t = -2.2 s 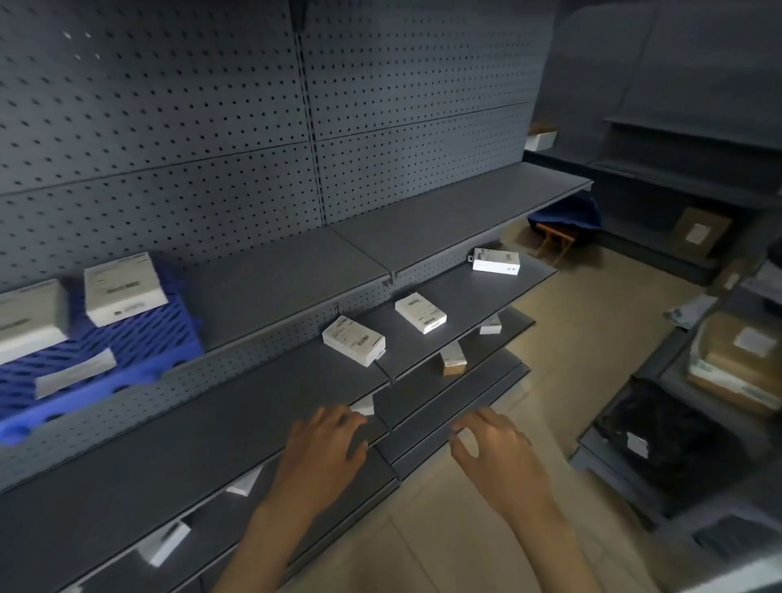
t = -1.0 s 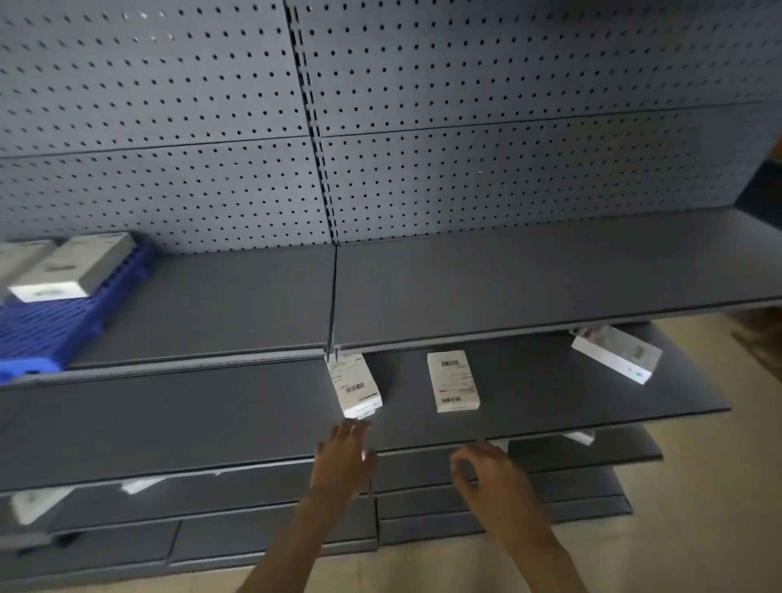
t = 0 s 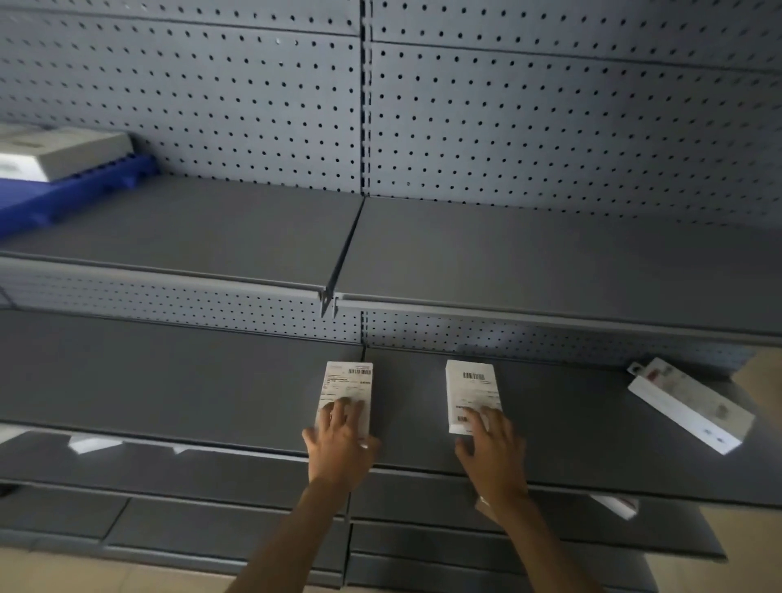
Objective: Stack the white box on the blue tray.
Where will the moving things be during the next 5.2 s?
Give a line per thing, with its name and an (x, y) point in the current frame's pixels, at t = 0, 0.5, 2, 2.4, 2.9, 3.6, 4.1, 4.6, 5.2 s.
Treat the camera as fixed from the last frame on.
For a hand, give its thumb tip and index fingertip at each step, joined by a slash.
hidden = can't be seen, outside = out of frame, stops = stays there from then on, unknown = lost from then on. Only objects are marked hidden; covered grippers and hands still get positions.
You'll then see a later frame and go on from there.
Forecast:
white box with shipping label: (346, 395) (335, 398) outside outside outside outside outside outside outside
flat white box with barcodes: (473, 396) (467, 404) outside outside outside outside outside outside outside
left hand: (374, 451)/(361, 416) (356, 449)/(354, 406) outside unknown
right hand: (459, 449)/(467, 421) (444, 445)/(453, 415) outside outside outside outside outside outside outside

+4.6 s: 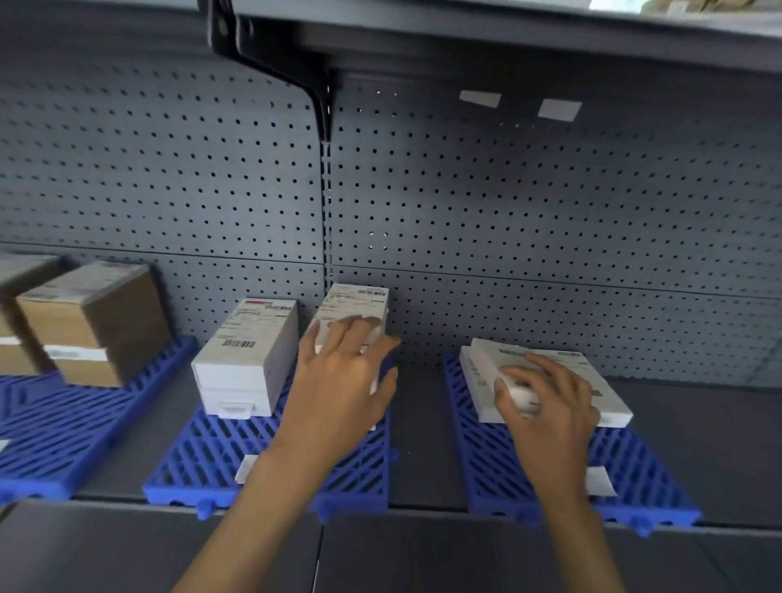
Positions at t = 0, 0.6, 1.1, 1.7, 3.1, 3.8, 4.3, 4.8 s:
left hand: (387, 369)/(388, 342) (392, 416)/(397, 408) (427, 506)/(421, 499) outside outside outside outside outside
right hand: (497, 392)/(504, 378) (474, 400)/(490, 374) (544, 475)/(546, 439) outside outside outside outside outside

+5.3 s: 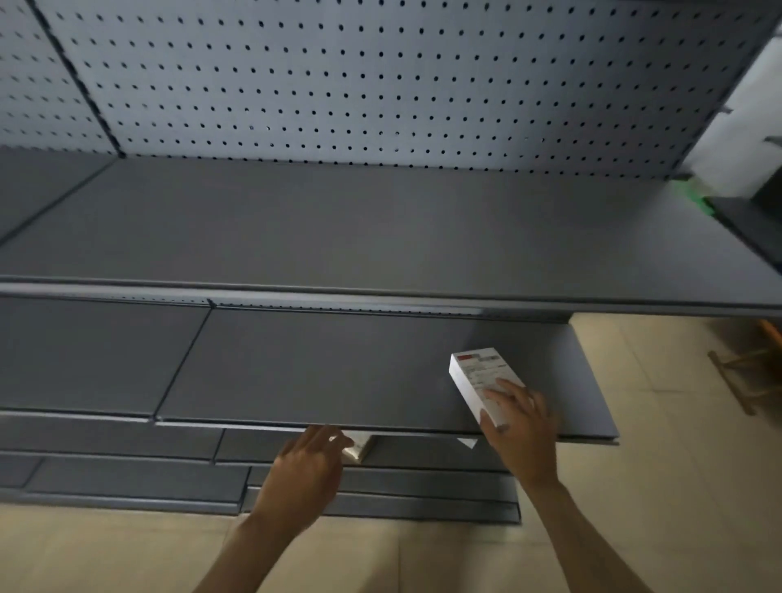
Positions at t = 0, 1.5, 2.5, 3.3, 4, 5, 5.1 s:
white box with red-marked label: (489, 385) (441, 530) (407, 553) outside outside outside outside
brown box with white label: (357, 446) (356, 430) (285, 494) outside outside outside outside
left hand: (334, 464)/(350, 453) (357, 490)/(359, 463) (281, 554)/(291, 514) outside unknown
right hand: (487, 417)/(490, 396) (422, 563)/(435, 542) outside/(398, 570) outside outside outside outside

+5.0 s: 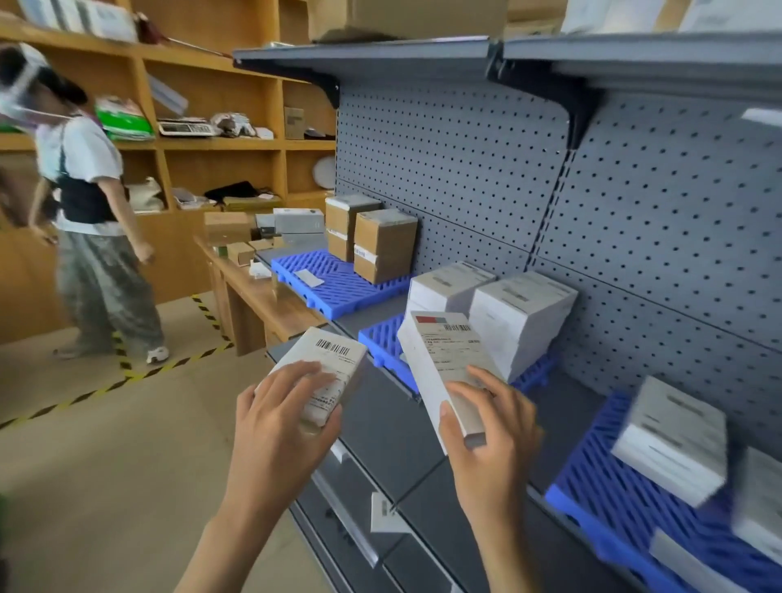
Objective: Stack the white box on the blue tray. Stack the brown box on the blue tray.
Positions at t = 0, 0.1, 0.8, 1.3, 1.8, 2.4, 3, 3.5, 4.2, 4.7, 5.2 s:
white box with red-marked label: (450, 370) (434, 344) (453, 266) (458, 265) (451, 264) (452, 262) (447, 270) stops
brown box with white label: (316, 375) (320, 350) (325, 266) (338, 245) (378, 188) (396, 197) (390, 201) stops
left hand: (335, 413)/(332, 385) (333, 382)/(329, 356) (314, 282)/(314, 261) (325, 253)/(330, 239) (369, 196)/(370, 184) (393, 198)/(394, 187) (314, 285)/(329, 277) (249, 382)/(264, 370) (215, 393)/(229, 381) (250, 426)/(262, 413) (293, 422)/(298, 409)
right hand: (445, 409)/(448, 392) (429, 375)/(432, 359) (422, 261)/(430, 254) (408, 258)/(436, 258) (409, 257)/(429, 252) (406, 262)/(419, 259) (349, 313)/(362, 307) (285, 408)/(298, 405) (236, 419)/(247, 417) (278, 450)/(285, 449) (310, 483)/(324, 471)

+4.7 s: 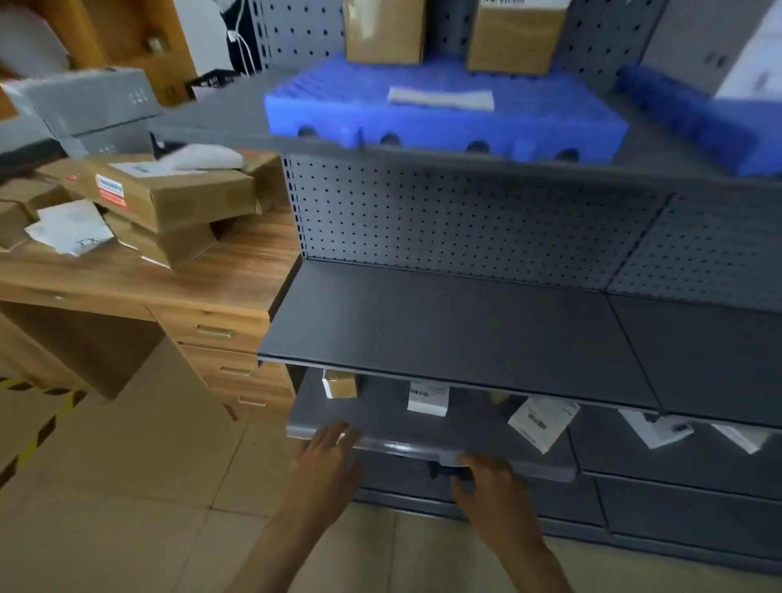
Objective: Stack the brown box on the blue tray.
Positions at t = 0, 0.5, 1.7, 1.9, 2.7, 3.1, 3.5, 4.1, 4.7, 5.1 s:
brown box with white label: (341, 384) (341, 384) (376, 391) (372, 390) (372, 388) (366, 413) (335, 405) (220, 204) outside outside
white box with barcodes: (429, 397) (429, 397) (429, 397) (429, 397) (428, 400) (424, 421) (427, 419) (624, 216) outside outside
left hand: (357, 482)/(360, 447) (356, 420)/(350, 400) (381, 405)/(374, 380) (381, 405)/(374, 382) (382, 407)/(372, 381) (379, 441)/(366, 412) (356, 456)/(337, 417) (276, 328)/(247, 241) outside outside
right hand: (452, 476)/(454, 465) (444, 467)/(447, 442) (438, 469)/(444, 454) (426, 439)/(437, 428) (419, 417)/(424, 400) (418, 441)/(425, 422) (423, 456)/(430, 426) (621, 302)/(630, 233) unknown

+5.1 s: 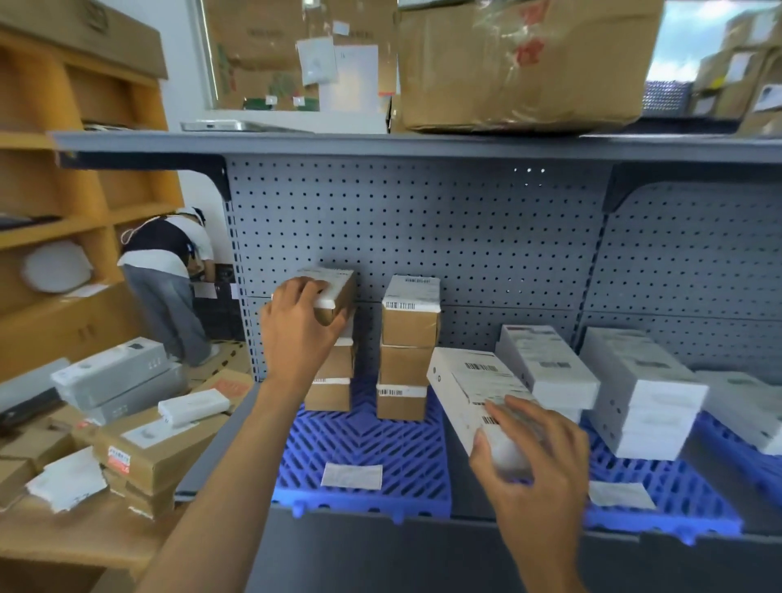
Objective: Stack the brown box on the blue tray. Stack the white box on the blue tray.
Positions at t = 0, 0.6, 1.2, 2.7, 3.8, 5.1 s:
white box with barcodes: (485, 403) (492, 408) (549, 441) (557, 341) (557, 341) hidden
left hand: (342, 315)/(320, 293) (360, 316)/(338, 280) (390, 466)/(384, 438) (511, 496)/(510, 475) outside outside
right hand: (481, 438)/(489, 406) (490, 441)/(497, 412) (556, 489)/(565, 455) (616, 449)/(625, 421) outside outside

